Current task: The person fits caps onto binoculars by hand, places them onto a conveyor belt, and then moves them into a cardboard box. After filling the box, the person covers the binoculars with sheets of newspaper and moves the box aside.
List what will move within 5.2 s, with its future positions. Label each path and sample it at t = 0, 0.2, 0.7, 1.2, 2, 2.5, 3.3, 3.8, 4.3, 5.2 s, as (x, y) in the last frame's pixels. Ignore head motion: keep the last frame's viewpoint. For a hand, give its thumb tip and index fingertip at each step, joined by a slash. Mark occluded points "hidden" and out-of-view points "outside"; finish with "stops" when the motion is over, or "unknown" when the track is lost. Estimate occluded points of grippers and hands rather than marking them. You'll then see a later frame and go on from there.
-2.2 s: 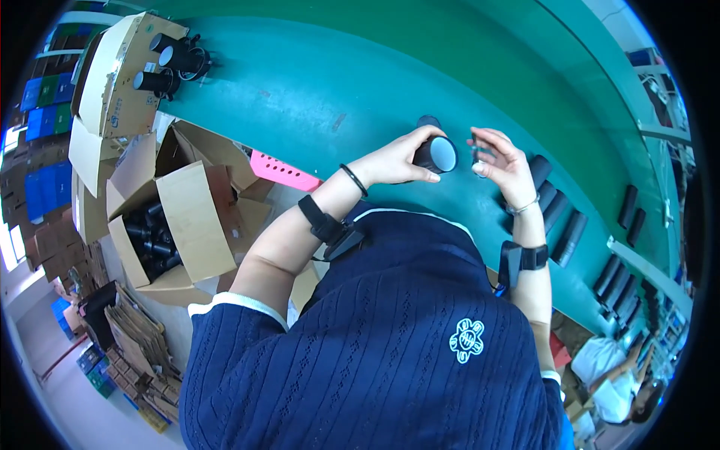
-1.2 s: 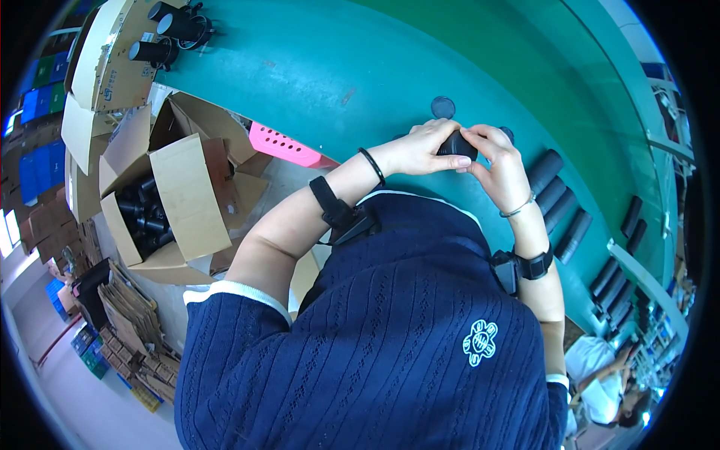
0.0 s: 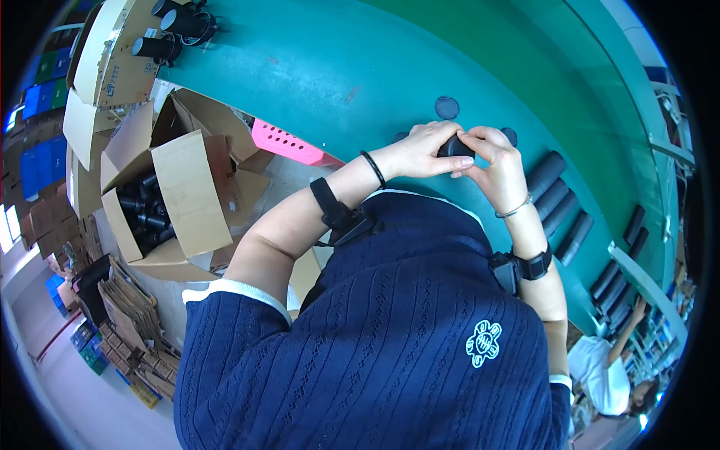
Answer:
black plastic tube: (452, 146) (455, 151) (436, 161) (473, 150) (425, 128) (459, 127) (455, 134) (453, 134) (441, 132) (635, 221)
round black cap: (464, 146) (456, 155) (390, 151) (443, 147) (451, 123) hidden hidden hidden (482, 136) (482, 136)
round black cap: (447, 108) (447, 108) (447, 108) (447, 108) (447, 108) (492, 139) (469, 140) (466, 142) (445, 148) hidden
left hand: (470, 168)/(464, 141) (461, 162)/(463, 126) (419, 170)/(421, 123) (455, 169)/(443, 128) (427, 156)/(443, 122) (457, 163)/(467, 124) (470, 160)/(466, 125) (470, 159)/(466, 131) (453, 165)/(457, 115) (507, 125)/(508, 132)
right hand: (462, 172)/(463, 137) (463, 152)/(462, 128) (406, 149)/(395, 138) (458, 163)/(461, 141) (456, 117)/(457, 111) (498, 157)/(490, 118) (469, 162)/(473, 126) (464, 164)/(468, 128) (451, 146)/(444, 130) (608, 214)/(618, 220)

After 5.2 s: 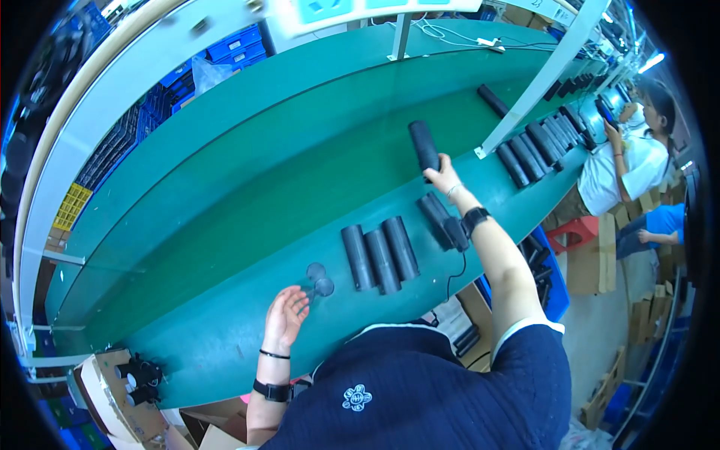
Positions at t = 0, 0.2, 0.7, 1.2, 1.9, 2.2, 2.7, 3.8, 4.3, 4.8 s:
black plastic tube: (424, 148) (429, 125) (429, 137) stops
black plastic tube: (435, 219) (435, 219) (435, 219) (344, 285) (309, 318) (312, 328) (295, 317) (372, 150) (358, 179) (358, 179)
black plastic tube: (358, 258) (358, 258) (358, 258) (358, 258) (358, 258) (358, 258) (358, 258) (316, 308) (306, 325) (294, 338)
left hand: (286, 292)/(296, 288) (289, 293)/(296, 289) (323, 273)/(328, 270) (361, 303)/(337, 271) (319, 331)/(303, 308) (319, 334)/(307, 313) (257, 321)/(278, 293) (338, 322)/(322, 290) (325, 328)/(310, 301) (304, 327)/(301, 309)
right hand: (425, 170)/(439, 152) (430, 149)/(444, 130) (431, 214)/(436, 191) (370, 280)/(351, 252) (310, 313)/(299, 307) (309, 318)/(300, 317) (341, 328)/(317, 294) (377, 174)/(377, 163) (320, 303)/(309, 300) (305, 314)/(297, 312)

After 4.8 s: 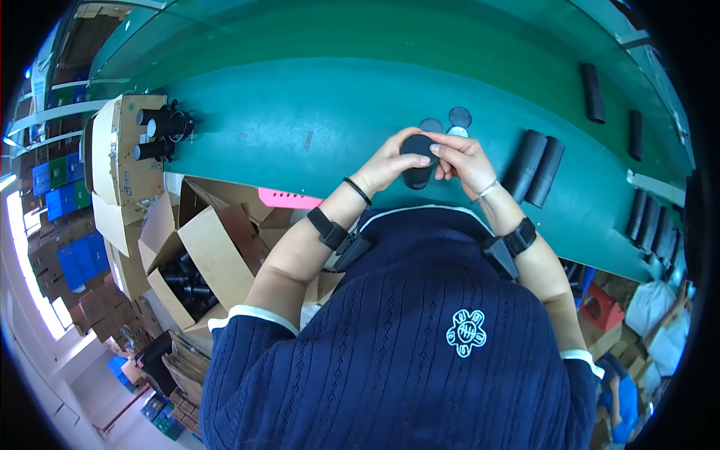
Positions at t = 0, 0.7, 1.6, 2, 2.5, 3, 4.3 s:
black plastic tube: (419, 161) (575, 100) (581, 72) stops
black plastic tube: (525, 164) (522, 165) (468, 152) (446, 158) (449, 166) (437, 148) (433, 146)
left hand: (425, 158)/(430, 138) (528, 155)/(507, 124) (458, 179)/(466, 138) (443, 159)/(447, 131) (450, 185)/(456, 150) (440, 176)/(435, 131) (439, 161)/(426, 127)
right hand: (435, 146)/(424, 138) (573, 129)/(576, 120) (489, 134)/(479, 128) (460, 150)/(450, 133) (463, 170)/(453, 151) (434, 170)/(434, 127) (438, 191)/(445, 131)

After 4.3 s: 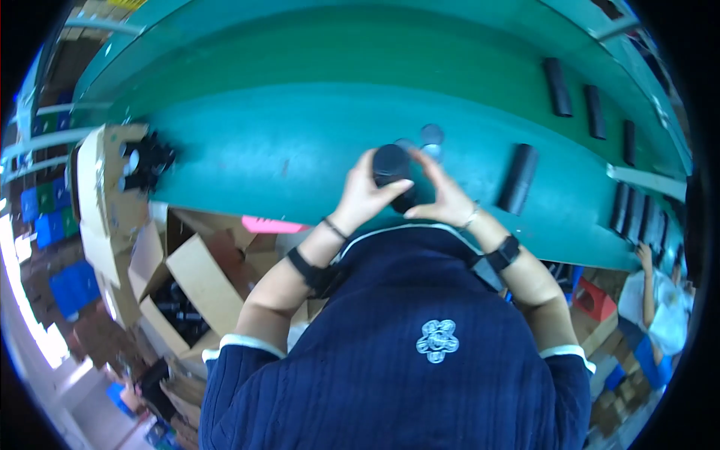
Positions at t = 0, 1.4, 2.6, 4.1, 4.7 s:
black plastic tube: (395, 177) (536, 68) stops
black plastic tube: (518, 179) (405, 180) (386, 183) (507, 62) (507, 62)
left hand: (408, 184)/(393, 150) (415, 206)/(415, 160) (354, 148)/(383, 153) (439, 239)/(443, 238) (329, 226)/(334, 224)
right hand: (409, 213)/(412, 152) (446, 174)/(430, 153) (409, 216)/(402, 165) (417, 308)/(418, 304) (422, 247)/(422, 239)

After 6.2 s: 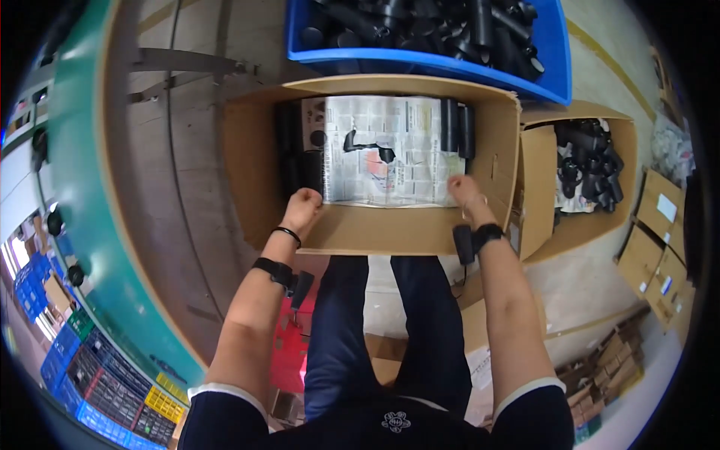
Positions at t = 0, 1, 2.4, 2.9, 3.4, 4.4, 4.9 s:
black plastic tube: hidden (312, 160) (142, 337) (143, 344) (134, 370) outside (214, 448)
black plastic tube: hidden (292, 159) (164, 359) (162, 373) (154, 370) (136, 365) (136, 365)
black plastic tube: (449, 125) (447, 135) (112, 319) (116, 336) stops
black plastic tube: (466, 132) (464, 122) (101, 284) (97, 314) stops
left hand: (317, 198)/(317, 198) (325, 172)/(301, 148) (123, 337)/(129, 336) (127, 337)/(119, 342) (114, 370)/(112, 361) outside/(150, 435) outside/(200, 439)
right hand: (447, 181)/(448, 177) (441, 136)/(465, 125) (127, 336)/(113, 296) (97, 336)/(87, 329) (341, 159)/(340, 156) (261, 308)/(228, 265) (176, 377)/(161, 372)

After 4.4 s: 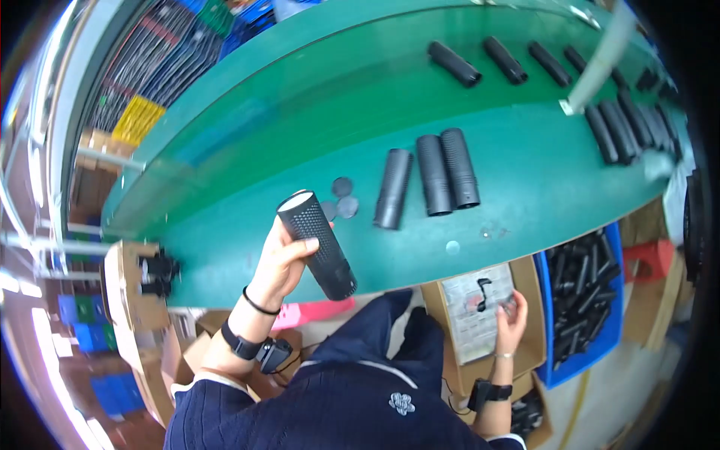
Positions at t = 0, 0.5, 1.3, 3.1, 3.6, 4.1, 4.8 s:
black plastic tube: (317, 245) (258, 265) (254, 252) (263, 237) (263, 238) (263, 242) (253, 247)
round black cap: (342, 187) (342, 187) (284, 214) (270, 229) (270, 230) (275, 236) (258, 246)
left hand: (321, 239)/(313, 201) (268, 269)/(257, 241) (254, 262)/(262, 222) (268, 240)/(275, 218) (268, 239)/(276, 221) (271, 243)/(273, 225) (258, 248)/(255, 217)
right hand: (494, 311)/(512, 293) (350, 215)/(351, 197) (280, 208)/(281, 196) (269, 243)/(257, 220) (268, 246)/(256, 222) (268, 248)/(256, 226) (255, 239)/(252, 236)

